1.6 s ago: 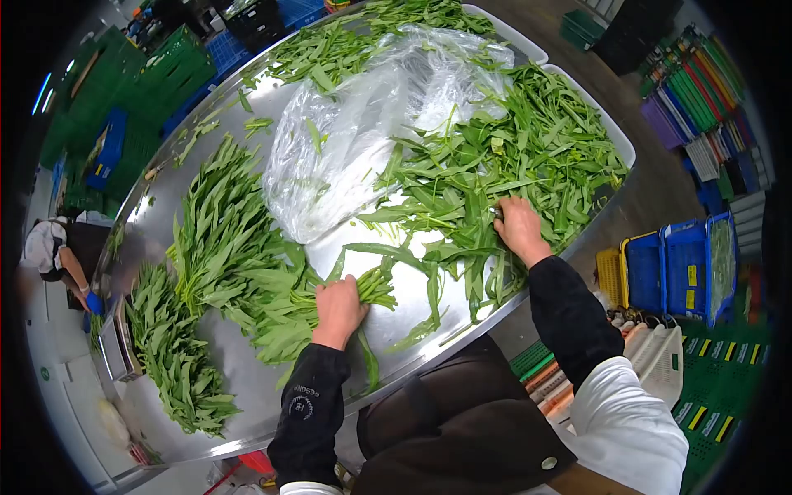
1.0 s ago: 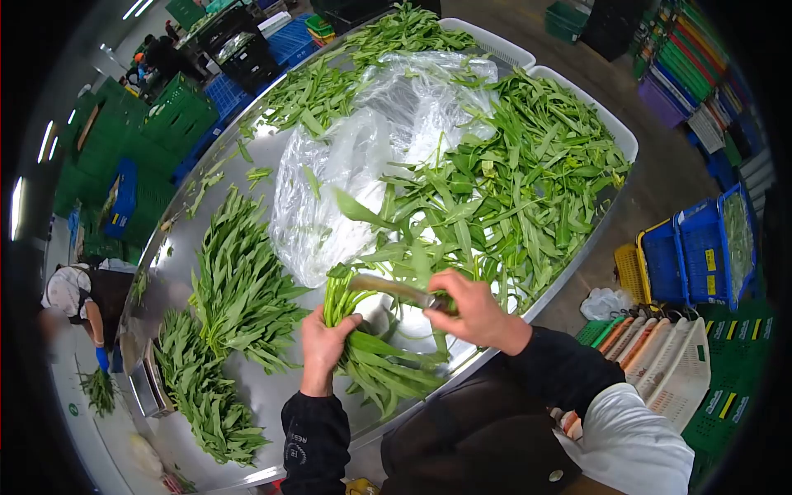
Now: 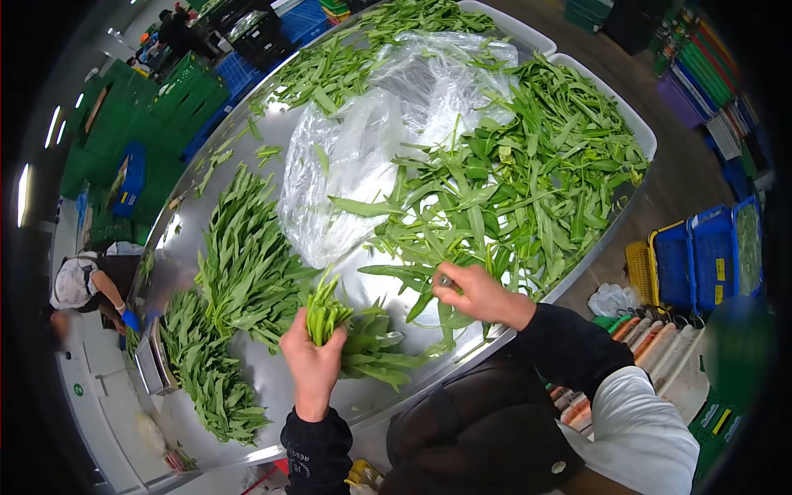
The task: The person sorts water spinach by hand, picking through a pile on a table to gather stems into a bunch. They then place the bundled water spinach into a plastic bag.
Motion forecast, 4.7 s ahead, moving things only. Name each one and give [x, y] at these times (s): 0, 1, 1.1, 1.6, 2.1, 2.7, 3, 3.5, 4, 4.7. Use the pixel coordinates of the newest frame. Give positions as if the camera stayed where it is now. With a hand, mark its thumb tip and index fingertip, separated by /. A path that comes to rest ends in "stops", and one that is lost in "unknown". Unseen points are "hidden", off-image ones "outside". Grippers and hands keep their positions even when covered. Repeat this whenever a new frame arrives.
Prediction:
bunch of water spinach: [346, 332] [354, 344] [354, 342] [345, 364] [336, 356] [354, 343] [361, 353] [349, 360] [352, 359] [380, 369]
knife with wooden handle: [443, 281] [489, 271] stops
left hand: [340, 326]/[327, 313] [365, 321]/[346, 314] [374, 316]/[346, 308] [329, 371]/[305, 343] [339, 380]/[307, 354] [330, 369]/[340, 335] [335, 362]/[324, 349] [349, 373]/[297, 342] [358, 386]/[295, 345] [377, 393]/[315, 347]
right hand: [435, 294]/[439, 284] [447, 282]/[444, 244] [454, 284]/[447, 253] [375, 363]/[388, 361] [367, 367]/[370, 366] [426, 304]/[421, 298] [388, 313]/[360, 308] [402, 364]/[366, 332] [428, 258]/[428, 232] [384, 334]/[369, 311]

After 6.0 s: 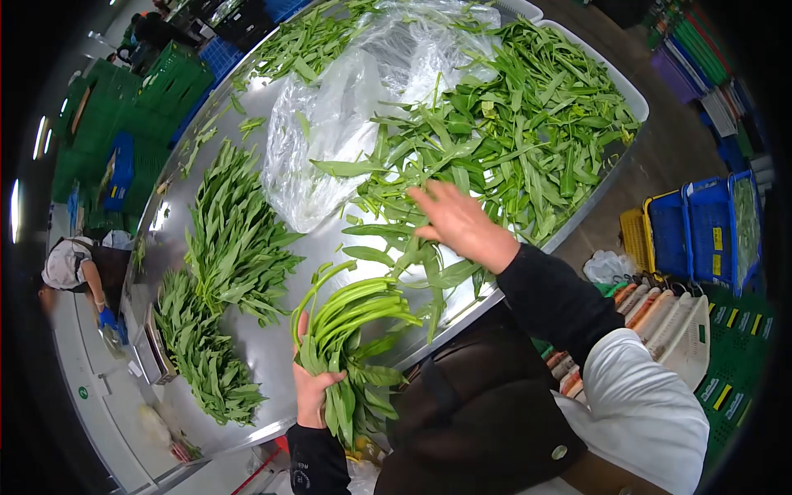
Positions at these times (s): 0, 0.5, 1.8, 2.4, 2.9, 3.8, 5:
bunch of water spinach: [344, 346] [365, 347] [342, 347] [326, 356] [326, 363] [344, 346] [289, 380]
left hand: [344, 376]/[307, 318] [357, 370]/[345, 319] [338, 371]/[329, 324] [318, 368]/[336, 345] [320, 374]/[327, 347] [337, 363]/[335, 334] [290, 406]/[268, 366]
right hand: [413, 226]/[414, 197] [379, 224]/[380, 267] [396, 197]/[391, 173] [358, 263]/[344, 244] [328, 304]/[325, 297] [400, 182]/[400, 174] [373, 218]/[361, 200]

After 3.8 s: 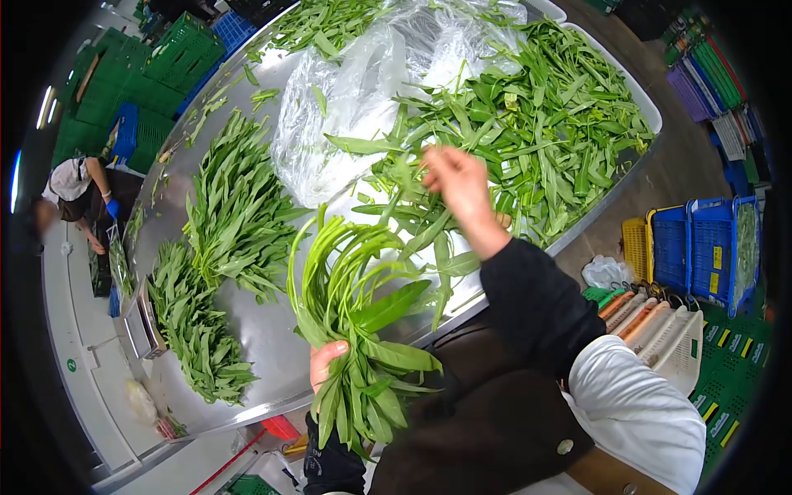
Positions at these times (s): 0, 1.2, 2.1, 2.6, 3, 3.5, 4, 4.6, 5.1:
bunch of water spinach: [349, 328] [288, 361] [306, 344] [275, 237] [344, 258] [348, 263] [332, 268] [355, 255] [337, 251]
left hand: [341, 346]/[340, 315] [288, 389]/[266, 346] [294, 366]/[301, 314] [314, 346]/[312, 325] [364, 341]/[372, 330] [382, 306]/[386, 294] [359, 315]/[354, 307] [372, 306]/[371, 301] [297, 317]/[297, 313]
right hand: [424, 161]/[423, 154] [388, 197]/[377, 178] [359, 359]/[352, 361] [343, 309]/[341, 303] [376, 302]/[377, 305] [382, 287]/[390, 281] [391, 232]/[390, 246] [377, 292]/[385, 294] [407, 256]/[416, 263]

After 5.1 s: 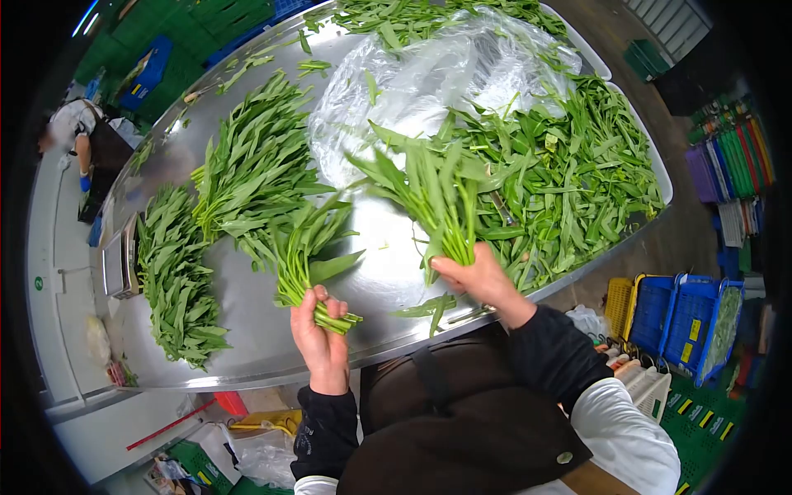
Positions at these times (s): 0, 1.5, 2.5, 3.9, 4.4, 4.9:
bunch of water spinach: [371, 235] [377, 240] [360, 280] [357, 294] [348, 306] [334, 306]
left hand: [311, 293]/[311, 288] [408, 303]/[399, 289] [281, 326]/[283, 295] stops
right hand: [439, 258]/[444, 266] [400, 336]/[396, 302] [328, 354]/[326, 338] [228, 230]/[233, 222] [232, 224]/[234, 223] [235, 224]/[236, 225]

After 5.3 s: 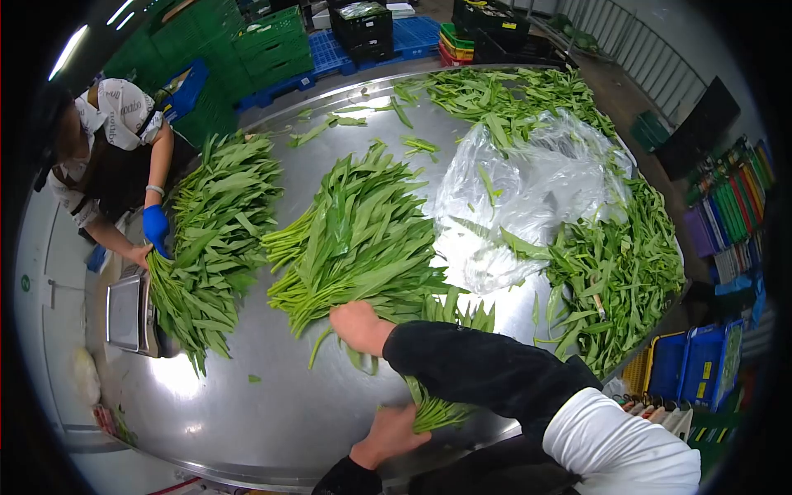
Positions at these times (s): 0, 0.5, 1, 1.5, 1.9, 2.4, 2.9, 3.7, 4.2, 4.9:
bunch of water spinach: [439, 406] [441, 399] [382, 353] [383, 371] [383, 371] [383, 371] [383, 371] [368, 323] [354, 335] [241, 387]
stack of aligned water spinach: [356, 241] [356, 241] [356, 241] [356, 241] [356, 241] [356, 241] [356, 241] [339, 257] [345, 298] [231, 337]
left hand: [428, 433]/[421, 406] [416, 433]/[409, 408] [323, 368]/[317, 331] [315, 301]/[312, 293] [291, 298]/[291, 298] [311, 371]/[310, 371] [365, 406]/[338, 396] [322, 324]/[331, 311] [303, 320]/[312, 307] [195, 386]/[201, 379]
right hand: [346, 326]/[342, 322] [340, 334]/[327, 327] [375, 246]/[365, 242] [351, 315]/[353, 310] [317, 308]/[311, 294] [364, 357]/[360, 345] [482, 361]/[479, 326] [293, 226]/[294, 200] [301, 286]/[319, 275] [211, 332]/[206, 321]

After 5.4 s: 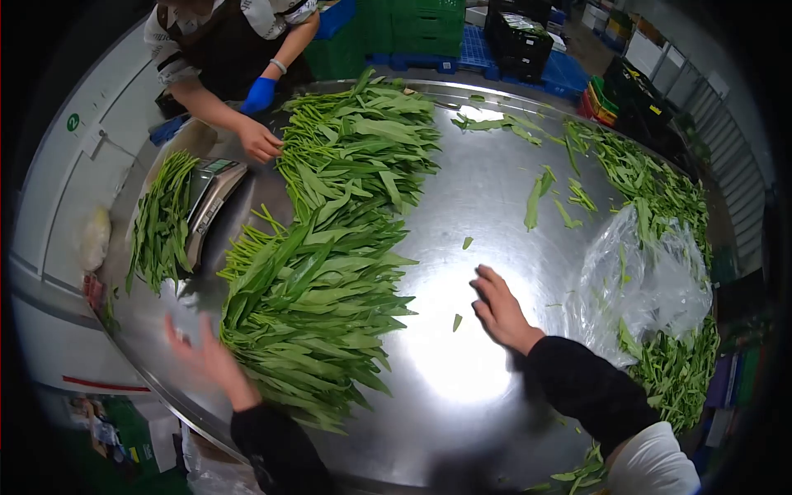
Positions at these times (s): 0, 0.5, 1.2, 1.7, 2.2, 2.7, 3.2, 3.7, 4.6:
clear plastic bag: [641, 282] [641, 282] [641, 282] [641, 282] [641, 282] [651, 284] [758, 298] hidden hidden
left hand: [202, 315]/[179, 313] [306, 193]/[300, 199] [287, 179]/[290, 180] [407, 194]/[429, 198] [586, 400]/[601, 365] [637, 403]/[629, 396] [709, 378]/[712, 361] [746, 362]/[758, 318] [727, 394]/[736, 353]

